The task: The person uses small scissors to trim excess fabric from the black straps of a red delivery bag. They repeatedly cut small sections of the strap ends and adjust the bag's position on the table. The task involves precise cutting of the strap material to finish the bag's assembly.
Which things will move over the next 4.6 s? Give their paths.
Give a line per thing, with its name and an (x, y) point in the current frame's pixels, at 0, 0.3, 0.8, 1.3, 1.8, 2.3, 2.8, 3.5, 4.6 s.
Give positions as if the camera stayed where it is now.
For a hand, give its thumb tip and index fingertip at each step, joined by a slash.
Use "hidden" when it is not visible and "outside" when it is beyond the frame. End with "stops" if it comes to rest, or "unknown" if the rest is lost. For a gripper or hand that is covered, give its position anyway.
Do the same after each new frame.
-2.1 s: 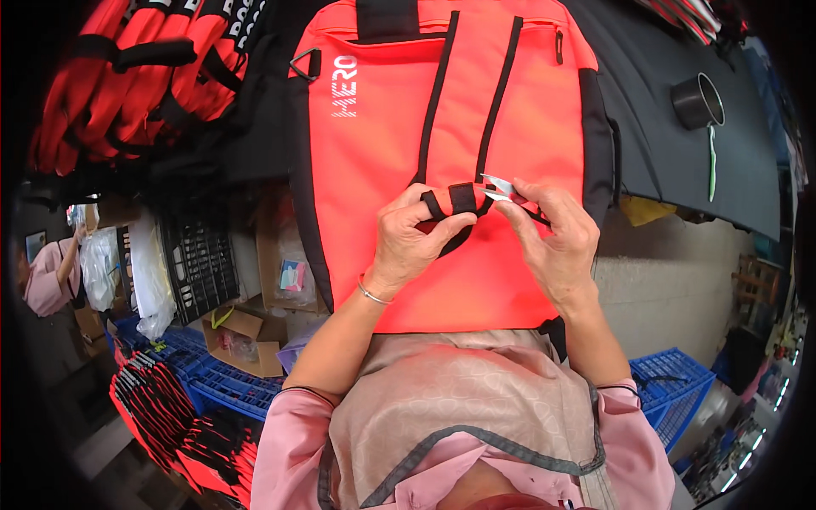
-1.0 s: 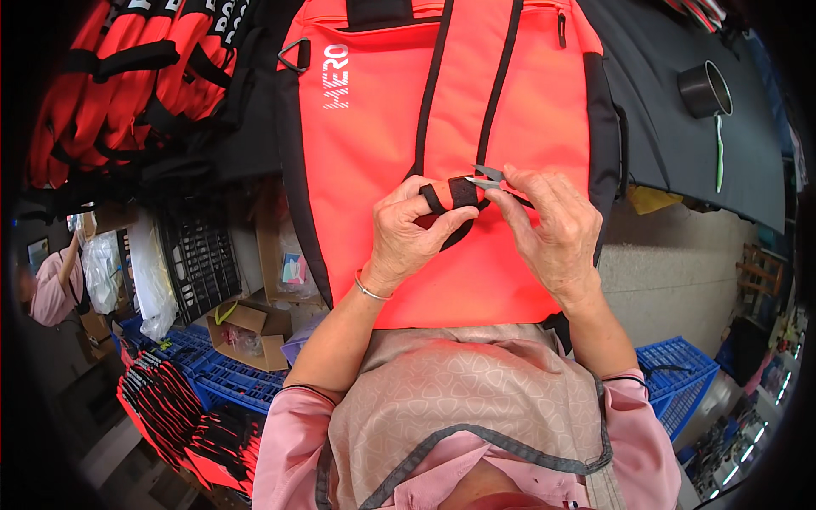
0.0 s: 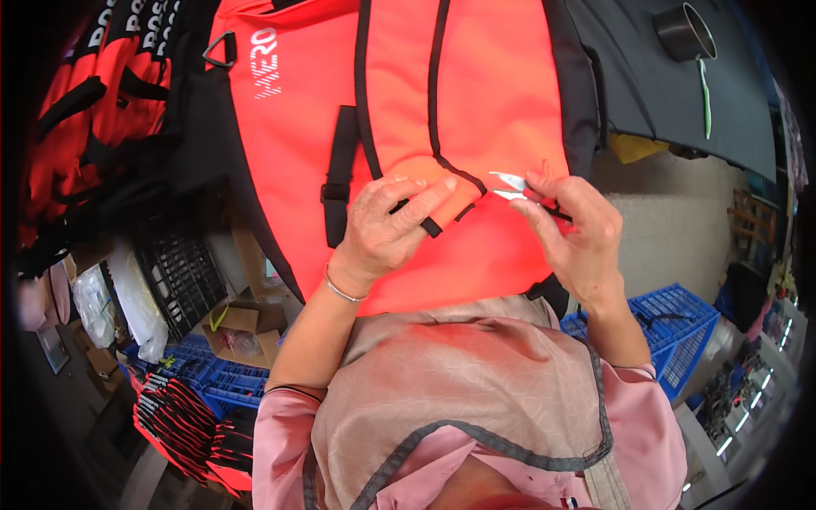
small thread scissors: (528, 191) (514, 210) (506, 209) (490, 196) (471, 167) (488, 153) (465, 157) (512, 107) (400, 147)
left hand: (417, 212)/(443, 192) (416, 211)/(436, 197) (427, 212)/(441, 203) (418, 200)/(431, 188) (424, 193)/(428, 170) (427, 193)/(422, 174) (427, 192)/(424, 173) (424, 180)/(424, 162) (396, 183)/(415, 175)
right hand: (518, 203)/(534, 182) (507, 224)/(522, 203) (505, 226)/(515, 201) (483, 213)/(491, 190) (461, 168)/(468, 164) (474, 163)/(494, 152) (459, 169)/(484, 159) (489, 127)/(503, 116) (397, 166)/(402, 152)

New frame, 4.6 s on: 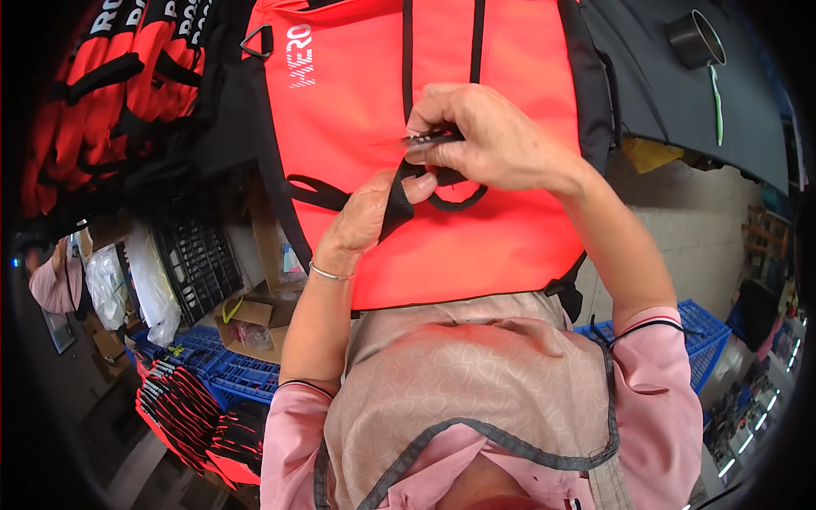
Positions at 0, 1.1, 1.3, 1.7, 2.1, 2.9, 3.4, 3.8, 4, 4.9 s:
small thread scissors: (423, 139) (544, 201) (516, 198) (508, 205) (506, 211) (537, 230) (500, 248) (489, 227) (491, 277) (502, 244)
left hand: (419, 175)/(437, 170) (469, 202)/(466, 189) (476, 199)/(460, 175) (469, 190)/(454, 177) (464, 158)/(457, 175) (480, 171)/(471, 180) (482, 173)/(477, 181) (480, 177)/(473, 187) (479, 175)/(470, 185) (491, 190)/(483, 193)
right hand: (420, 156)/(425, 144) (497, 198)/(505, 201) (482, 203)/(489, 213) (478, 217)/(479, 211) (487, 204)/(500, 197) (510, 231)/(508, 228) (494, 223)/(497, 205) (495, 225)/(489, 214) (503, 262)/(485, 256) (514, 234)/(507, 214)

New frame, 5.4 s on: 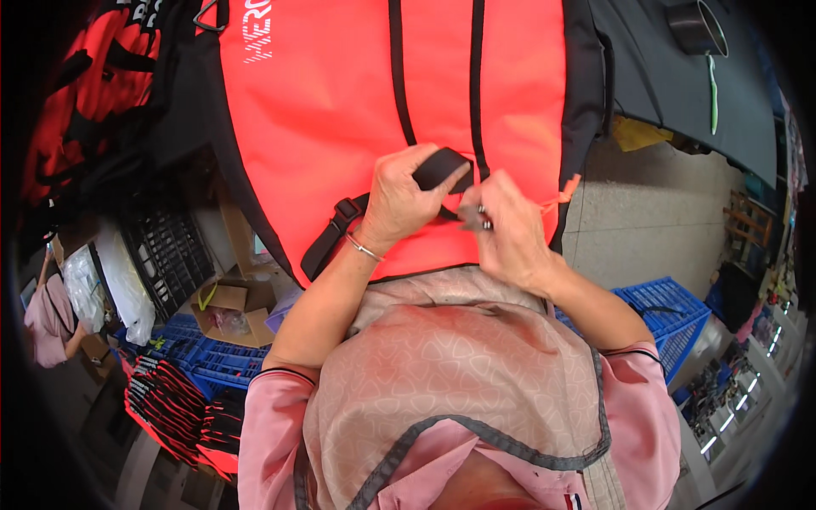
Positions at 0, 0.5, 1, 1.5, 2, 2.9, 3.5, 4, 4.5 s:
small thread scissors: (479, 217) (518, 207) (497, 195) (501, 187) (521, 216) (499, 163) (526, 208) (512, 199) (532, 190)
left hand: (463, 165)/(451, 165) (463, 162)/(449, 166) (465, 161)/(453, 163) (464, 154)/(454, 161) (438, 249)/(453, 230) (425, 231)/(427, 224) (422, 189)/(445, 190) stops
right hand: (476, 229)/(467, 212) (507, 226)/(523, 191) (498, 212)/(506, 185) (503, 196)/(507, 184) (498, 215)/(492, 223) (457, 178)/(467, 181) (516, 212)/(526, 196) (507, 205)/(521, 202) (516, 195)/(529, 187)

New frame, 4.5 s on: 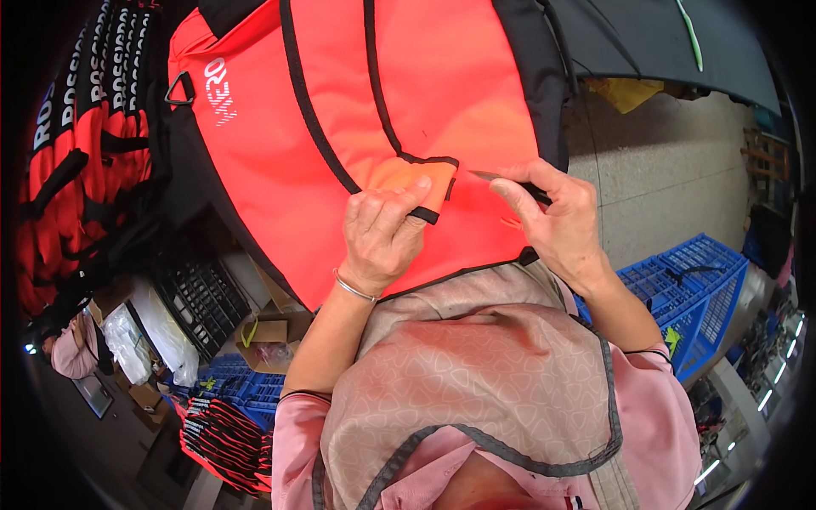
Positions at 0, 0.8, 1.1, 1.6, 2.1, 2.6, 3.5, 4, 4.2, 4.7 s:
red bag with black straps: (374, 131) (373, 128) (358, 116) (338, 118) (336, 117) (317, 131) (358, 112) (354, 116) (355, 113) (361, 114)
small thread scissors: (510, 181) (486, 179) (481, 179) (510, 143) (473, 121) (526, 100) (443, 146) (427, 151) (429, 149) (437, 139)
left hand: (402, 199)/(424, 195) (413, 200)/(422, 185) (416, 211)/(413, 216) (444, 191)/(421, 198) (452, 180)/(420, 191) (392, 192)/(385, 182) (396, 188)/(390, 172) (401, 193)/(393, 174) stops
right hand: (494, 190)/(506, 179) (479, 193)/(493, 178) (489, 187)/(497, 175) (481, 165)/(477, 127) (487, 121)/(468, 109) (504, 101)/(501, 70) (433, 158)/(446, 134) (422, 162)/(430, 138) (428, 162)/(435, 138) (416, 148)/(422, 140)

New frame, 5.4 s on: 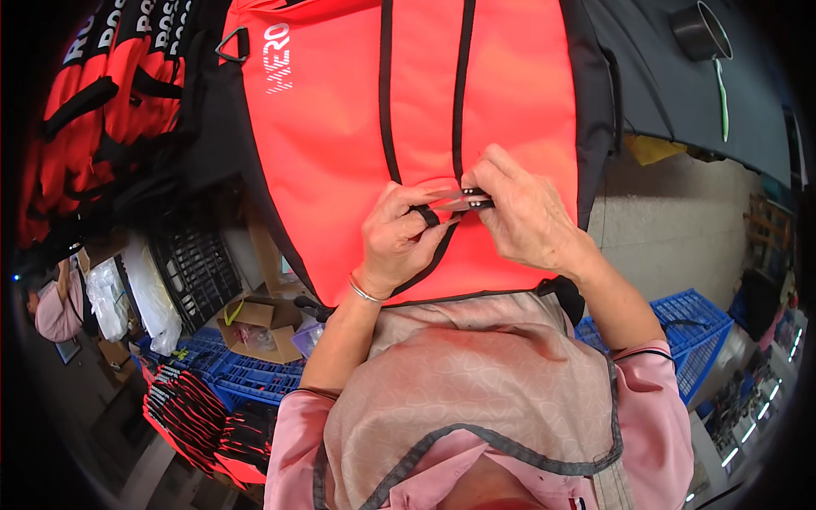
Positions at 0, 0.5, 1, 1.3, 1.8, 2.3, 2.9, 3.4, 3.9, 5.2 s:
small thread scissors: (464, 200) (514, 218) (513, 210) (502, 208) (507, 203) (493, 197) (488, 195) (492, 191) (494, 184) (482, 185)
left hand: (446, 219)/(440, 218) (445, 215)/(445, 226) (443, 216)/(449, 218) (446, 222)/(451, 204) (449, 222)/(449, 201) (446, 228)/(430, 221) (445, 229)/(438, 213) (444, 229)/(421, 229) (444, 232)/(427, 224) (441, 237)/(422, 228)
right hand: (492, 199)/(479, 180) (504, 227)/(521, 211) (506, 222)/(526, 212) (499, 219)/(514, 206) (505, 214)/(512, 198) (491, 205)/(499, 190) (486, 202)/(494, 188) (489, 202)/(499, 188) (489, 197)/(495, 191) (484, 198)/(487, 185)

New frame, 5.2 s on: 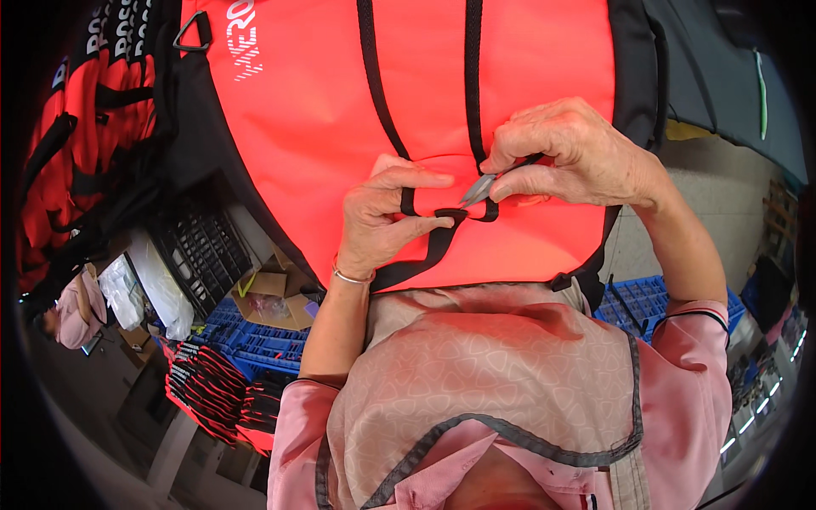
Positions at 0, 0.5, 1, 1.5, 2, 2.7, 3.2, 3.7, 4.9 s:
red bag with black straps: (421, 108) (422, 97) (424, 72) (426, 90) (436, 87) (404, 81) (415, 79) (416, 79) (381, 68)
small thread scissors: (497, 177) (519, 164) (561, 197) (643, 184) (687, 228) (655, 104) outside outside hidden
left hand: (450, 228)/(428, 217) (456, 210)/(457, 187) (484, 209)/(493, 188) (499, 146)/(488, 144) (501, 124)/(573, 97) (490, 221)/(484, 163) (536, 164)/(526, 69) outside outside
right hand: (499, 194)/(504, 176) (515, 181)/(529, 172) (504, 218)/(563, 172) (603, 196)/(601, 132) (625, 207)/(661, 152) (593, 160)/(613, 161) outside outside outside

